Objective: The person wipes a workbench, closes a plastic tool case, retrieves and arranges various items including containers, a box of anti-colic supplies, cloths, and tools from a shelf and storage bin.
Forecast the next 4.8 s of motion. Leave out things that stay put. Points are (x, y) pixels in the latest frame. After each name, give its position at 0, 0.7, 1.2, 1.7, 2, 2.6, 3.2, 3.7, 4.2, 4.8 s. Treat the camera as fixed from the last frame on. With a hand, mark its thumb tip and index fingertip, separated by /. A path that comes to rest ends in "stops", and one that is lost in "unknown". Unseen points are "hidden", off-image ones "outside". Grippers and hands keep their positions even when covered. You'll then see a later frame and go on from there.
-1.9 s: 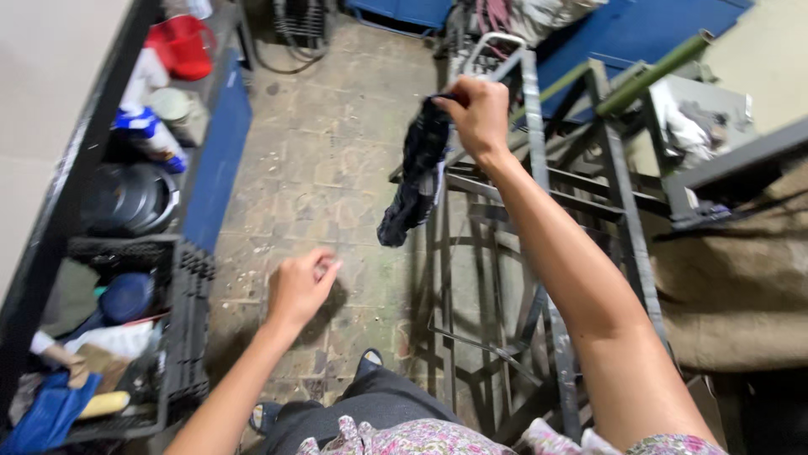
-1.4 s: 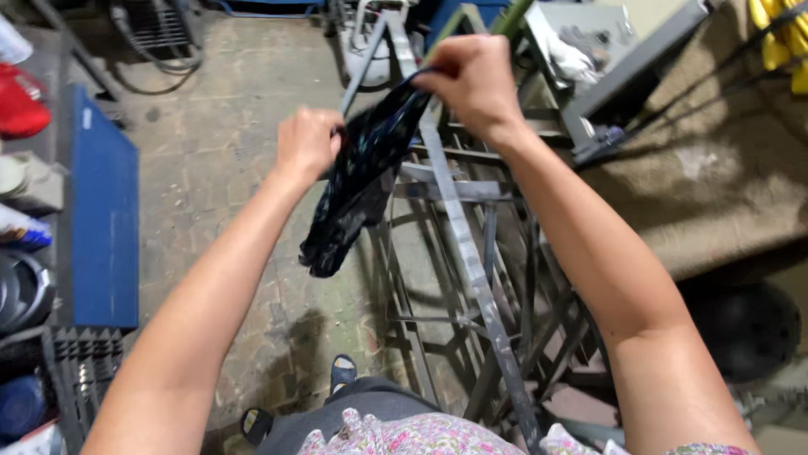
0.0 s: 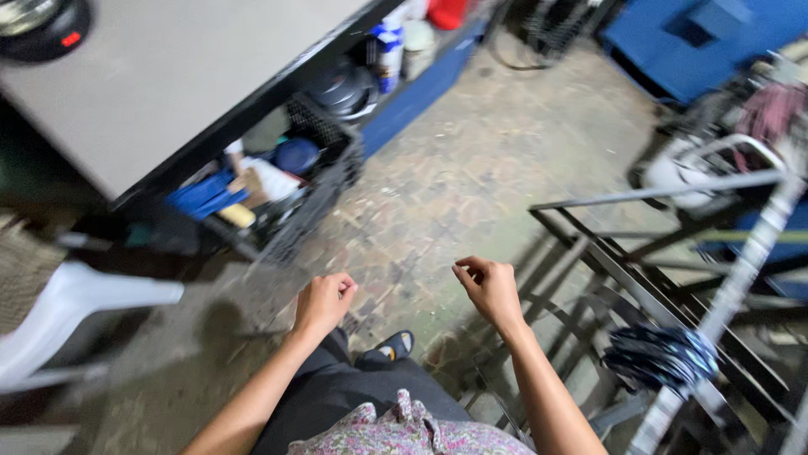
blue rubber gloves: (206, 196) (206, 196) (236, 194) (219, 212) (230, 202) (224, 198) (243, 156) (327, 137) (545, 127) (689, 87)
left hand: (354, 287)/(351, 286) (241, 253)/(241, 256) (236, 215)/(238, 220) (217, 237)/(215, 224) (222, 220)/(221, 214) (218, 198)/(213, 200) (277, 202)/(272, 183) (322, 164)/(320, 144) (504, 139)/(506, 137) (629, 111)/(649, 103)
right hand: (457, 270)/(460, 265) (330, 294)/(334, 293) (350, 299)/(354, 297) (335, 286)/(341, 293) (288, 255)/(290, 267) (272, 254)/(275, 267) (272, 264)/(276, 256) (380, 242)/(383, 236) (539, 174)/(544, 139) (658, 134)/(652, 127)

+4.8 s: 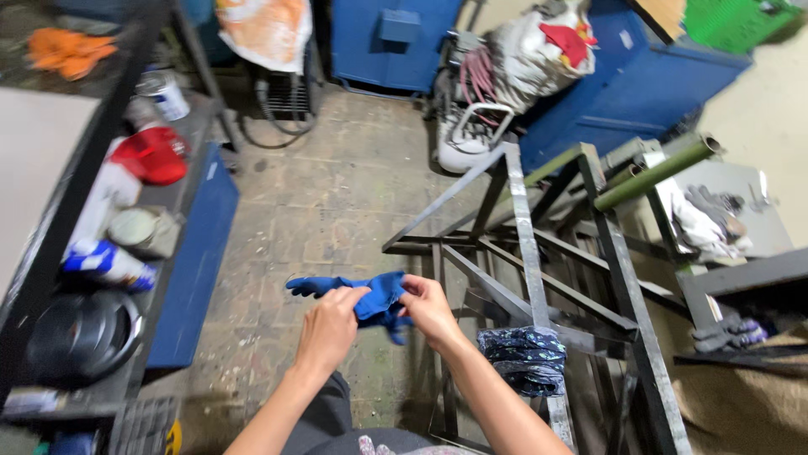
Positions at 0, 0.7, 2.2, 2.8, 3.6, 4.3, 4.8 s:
blue rubber gloves: (369, 300) (505, 113) (569, 135) (589, 73) (589, 73) hidden hidden
left hand: (351, 307)/(363, 286) (455, 164)/(462, 145) (502, 122)/(504, 118) (437, 107)/(439, 100) (271, 278)/(254, 257) outside outside
right hand: (397, 294)/(388, 288) (513, 139)/(513, 135) (573, 128)/(585, 138) (446, 91)/(454, 79) (287, 224)/(290, 212) outside outside

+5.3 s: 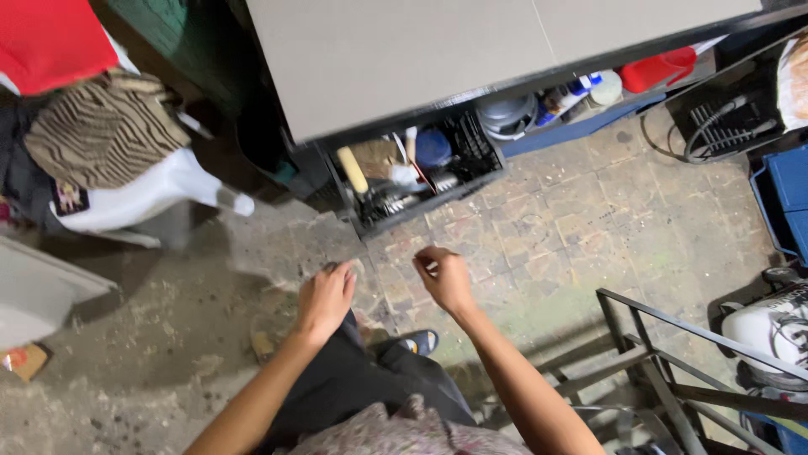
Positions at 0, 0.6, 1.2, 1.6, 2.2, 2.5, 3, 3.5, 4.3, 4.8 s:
yellow-handled trowel bunched with sandpaper and a black tool: (353, 171) (370, 182) (388, 169) (395, 161) (390, 166) (389, 187) (473, 221) (619, 128) outside outside
left hand: (354, 277)/(352, 266) (285, 270)/(286, 262) (310, 273)/(310, 264) (333, 270)/(328, 262) (389, 222)/(374, 222) (395, 253)/(379, 256) (455, 293)/(435, 289) (577, 209)/(555, 200) (590, 67)/(571, 59) (573, 63)/(561, 46)
right hand: (418, 262)/(418, 257) (374, 195)/(379, 191) (386, 188)/(396, 162) (395, 177)/(406, 174) (388, 179)/(403, 188) (390, 201)/(401, 209) (465, 236)/(476, 252) (597, 149)/(603, 161) (627, 18)/(632, 43) (626, 3)/(633, 26)

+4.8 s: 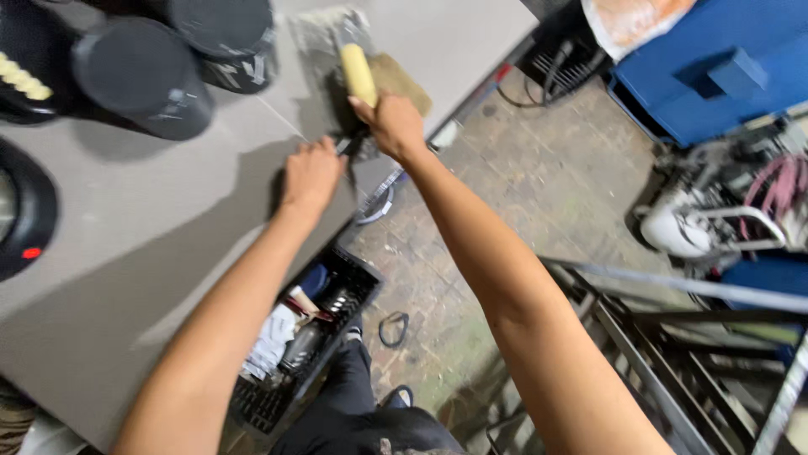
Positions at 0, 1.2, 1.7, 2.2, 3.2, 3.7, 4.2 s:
yellow-handled trowel bunched with sandpaper and a black tool: (359, 78) hidden hidden hidden (361, 55) stops
dark strap loop: (394, 329) (394, 329) (394, 329) (393, 333) (498, 328) (315, 175) (271, 118)
left hand: (346, 160)/(324, 150) (359, 419)/(355, 415) (352, 383)/(348, 379) (349, 380)/(346, 376) (405, 403)/(402, 378) (310, 423)/(301, 405) (283, 365)/(276, 368)
right hand: (354, 100)/(379, 106) (417, 415)/(415, 417) (374, 367)/(377, 362) (385, 350)/(388, 349) (496, 383)/(491, 373) (351, 230)/(352, 229) (300, 210)/(295, 167)

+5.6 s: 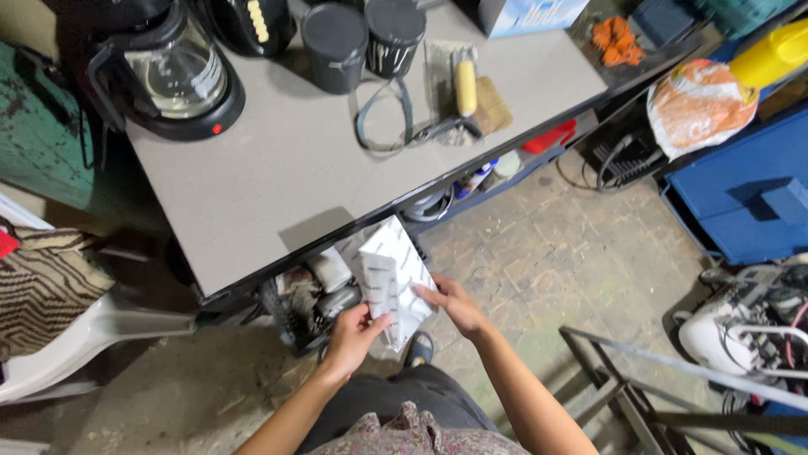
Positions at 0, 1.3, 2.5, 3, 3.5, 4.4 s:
white printed packet: (394, 278) (510, 64) stops
long brown paper-wrapped bundle: (363, 249) (363, 249) (369, 242) (421, 250) (503, 272) (299, 168)
left hand: (388, 317)/(391, 314) (347, 348)/(341, 346) (290, 337)/(290, 325) (330, 314)/(330, 301) (363, 312)/(364, 299) (345, 299)/(345, 286)
right hand: (418, 288)/(415, 287) (486, 222)/(486, 222) (389, 289)/(391, 288) (500, 334)/(500, 329) (738, 362)/(735, 348) (477, 126)/(477, 119)

